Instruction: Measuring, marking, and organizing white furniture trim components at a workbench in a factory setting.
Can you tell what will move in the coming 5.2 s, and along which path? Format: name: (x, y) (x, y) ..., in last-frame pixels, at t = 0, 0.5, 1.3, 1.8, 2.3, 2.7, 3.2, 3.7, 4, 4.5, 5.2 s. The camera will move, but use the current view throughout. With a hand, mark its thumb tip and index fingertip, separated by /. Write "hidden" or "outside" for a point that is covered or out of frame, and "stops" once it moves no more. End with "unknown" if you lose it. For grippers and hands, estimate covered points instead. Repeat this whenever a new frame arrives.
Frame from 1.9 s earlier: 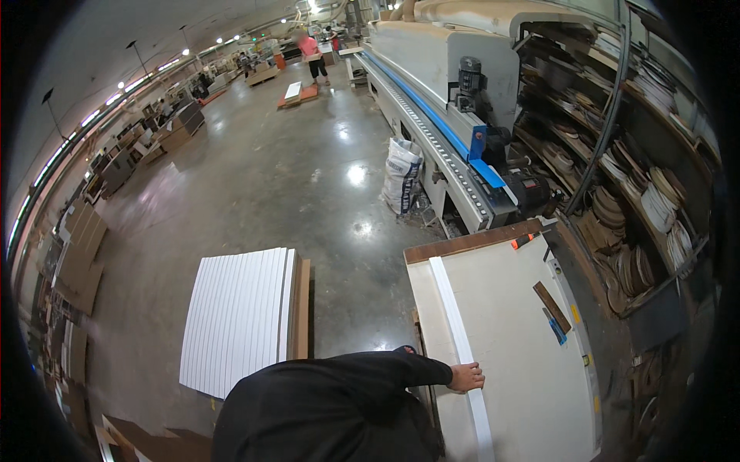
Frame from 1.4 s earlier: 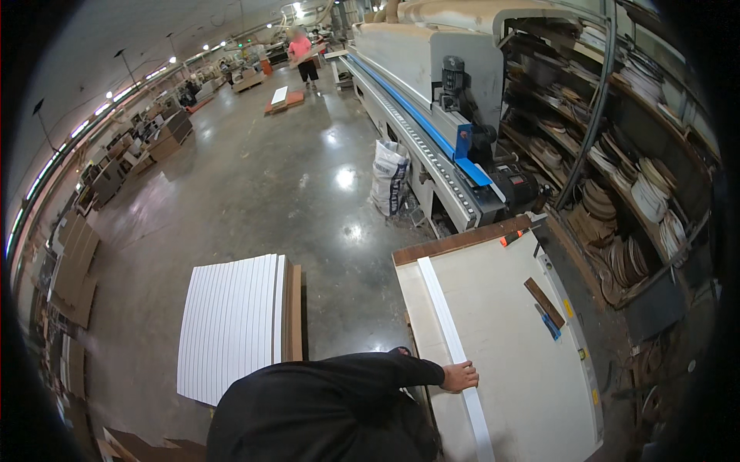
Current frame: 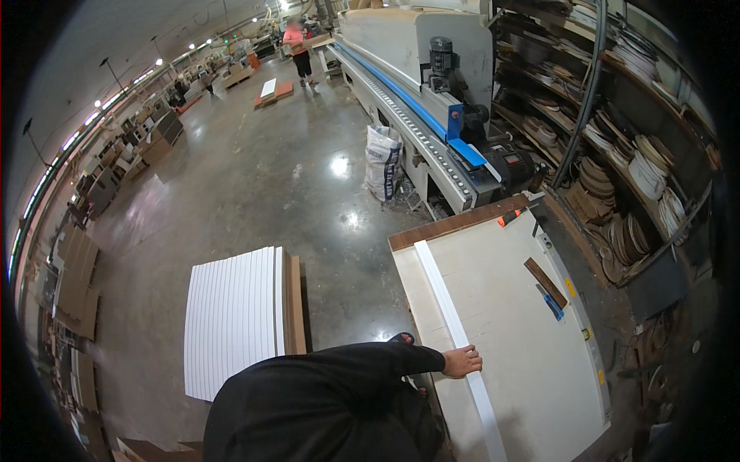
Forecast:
long white trim strip: (466, 353) (466, 352) (464, 358) (469, 366) (464, 357) (464, 356) (462, 351) (461, 350) (461, 350) (459, 345) (455, 342)
right hand: outside outside (460, 392)/(485, 380) (465, 390)/(484, 386) (465, 401)/(485, 395) stops

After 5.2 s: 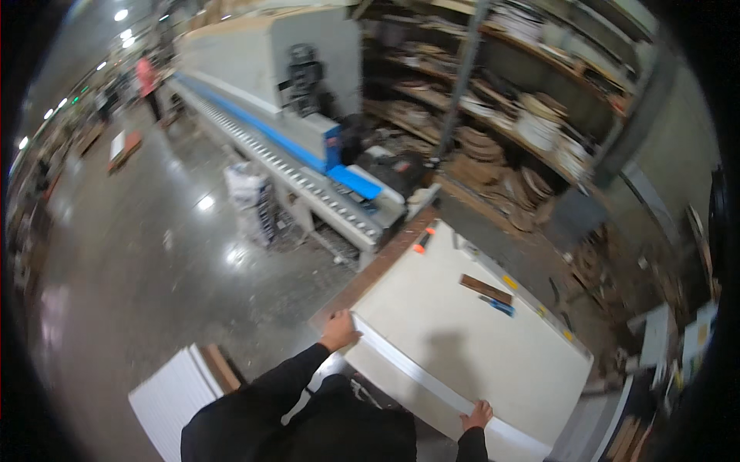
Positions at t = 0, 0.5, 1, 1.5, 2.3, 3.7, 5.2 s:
long white trim strip: (425, 380) (442, 394) (443, 394) (454, 398) (458, 398) (438, 385) (448, 395)
left hand: (361, 334)/(348, 316) (355, 338)/(343, 315) (375, 348)/(382, 338) (368, 344)/(379, 331) (425, 389)/(435, 370) (427, 383)/(436, 373) (431, 392)/(441, 378)
right hand: (460, 417)/(475, 403) (455, 412)/(470, 403) (454, 412)/(470, 402) (453, 409)/(469, 397) (460, 400)/(463, 393) (449, 404)/(463, 394) (453, 409)/(466, 399)

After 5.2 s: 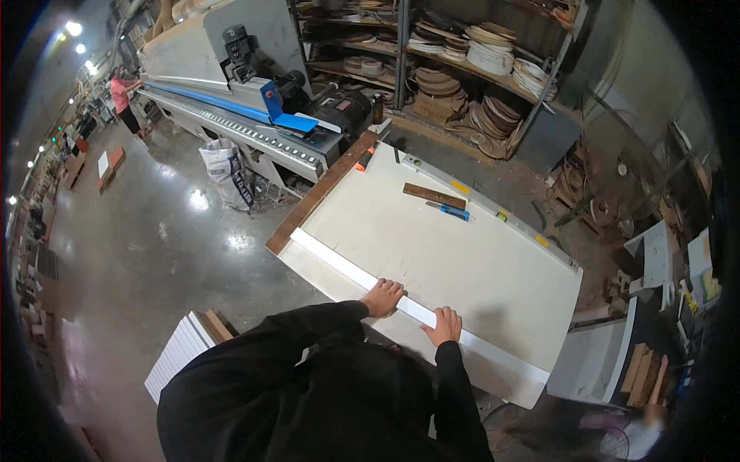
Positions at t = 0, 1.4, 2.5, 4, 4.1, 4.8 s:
long white trim strip: (414, 310) (391, 296) (391, 296) (394, 301) (396, 301) (416, 312)
left hand: (395, 307)/(403, 291) (302, 235)/(300, 235) (297, 236)/(302, 234) (297, 239)/(302, 237) (297, 239)/(302, 237) (297, 227)/(300, 227)
right hand: (424, 326)/(436, 314) (436, 336)/(449, 321) (438, 336)/(451, 321) (436, 338)/(449, 322) (436, 338)/(449, 322) (428, 330)/(443, 314)

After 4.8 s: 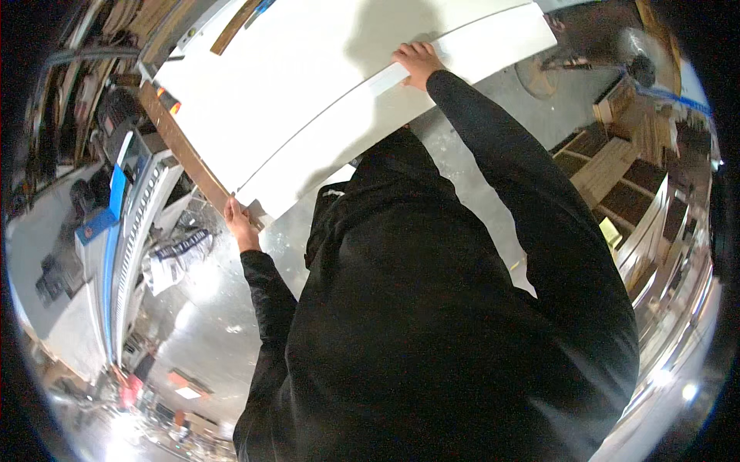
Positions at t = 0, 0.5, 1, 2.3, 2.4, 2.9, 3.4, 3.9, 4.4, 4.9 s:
left hand: (232, 198)/(233, 194) (232, 203)/(235, 195) (234, 202)/(239, 195) (307, 190)/(295, 172) (300, 204)/(282, 195) (358, 217)/(350, 204) (347, 173)/(343, 162) (452, 140)/(462, 129) (271, 144)/(265, 137) (305, 139)/(288, 139)

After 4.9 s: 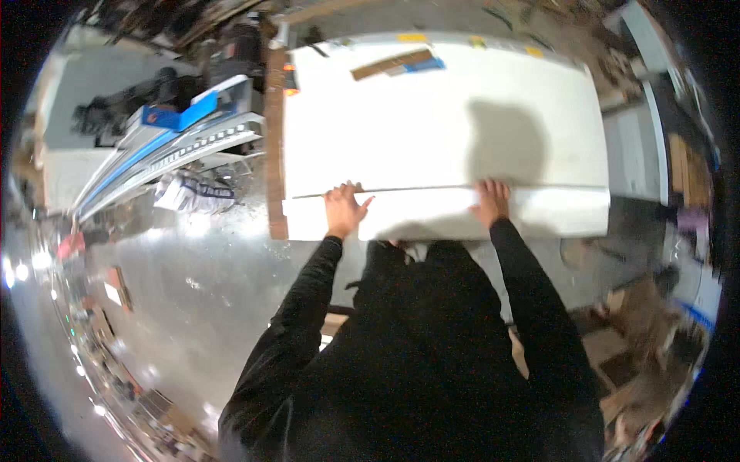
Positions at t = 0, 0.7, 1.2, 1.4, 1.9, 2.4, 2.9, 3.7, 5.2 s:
long white trim strip: (439, 198) (432, 197) (435, 196) (435, 197) (428, 194) (431, 191) (439, 190) (446, 195) (467, 201)
long white trim strip: hidden hidden hidden hidden (222, 105) (222, 105) (222, 105) (222, 105) (495, 131)
left hand: (371, 199)/(358, 188) (364, 193)/(359, 187) (366, 193)/(362, 187) (365, 195)/(360, 190) (358, 195)/(351, 189) (416, 202)/(399, 180) (402, 192)/(396, 181) (409, 203)/(403, 183) (382, 153)/(388, 122)
right hand: (473, 207)/(479, 182) (479, 208)/(480, 185) (480, 207)/(482, 182) (477, 207)/(480, 182) (466, 201)/(470, 180) (466, 199)/(472, 179) (463, 200)/(470, 182) (464, 203)/(470, 185) (456, 206)/(460, 176)

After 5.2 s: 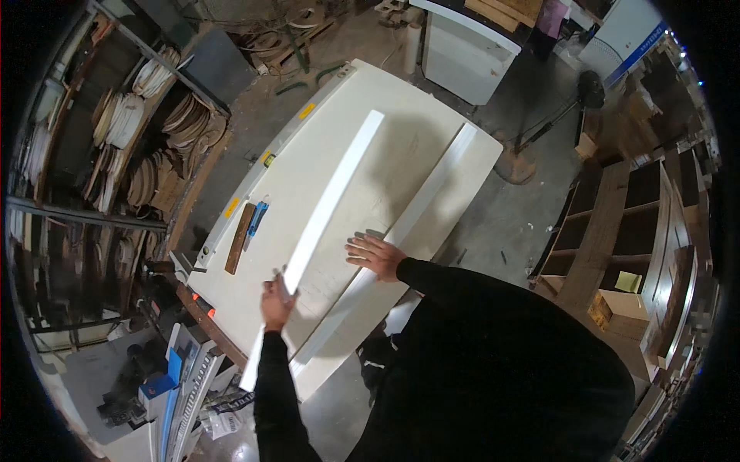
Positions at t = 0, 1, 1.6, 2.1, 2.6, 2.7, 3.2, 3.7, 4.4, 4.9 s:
long white trim strip: (377, 268) (382, 252) (382, 248) (381, 250) (380, 247) (381, 247) (379, 255) (364, 268) (351, 294) (346, 300)
long white trim strip: (310, 238) (402, 243) (398, 236) (402, 237) (402, 234) (402, 233) (373, 257) (352, 282) (304, 352) (293, 360)
left hand: (296, 297)/(278, 274) (353, 311)/(323, 299) (349, 309)/(323, 294) (353, 306)/(327, 292) (350, 307)/(328, 293) (350, 306)/(329, 291) (355, 299)/(337, 286) (355, 298)/(334, 289) (301, 347)/(276, 343) (288, 372)/(269, 375)
right hand: (375, 279)/(352, 260) (414, 188)/(410, 163) (450, 125)/(454, 123) (451, 126)/(456, 121) (450, 127)/(456, 120) (452, 125)/(457, 119) (463, 120)/(471, 112) (447, 122)/(465, 115) (367, 287)/(347, 269) (373, 284)/(350, 267)

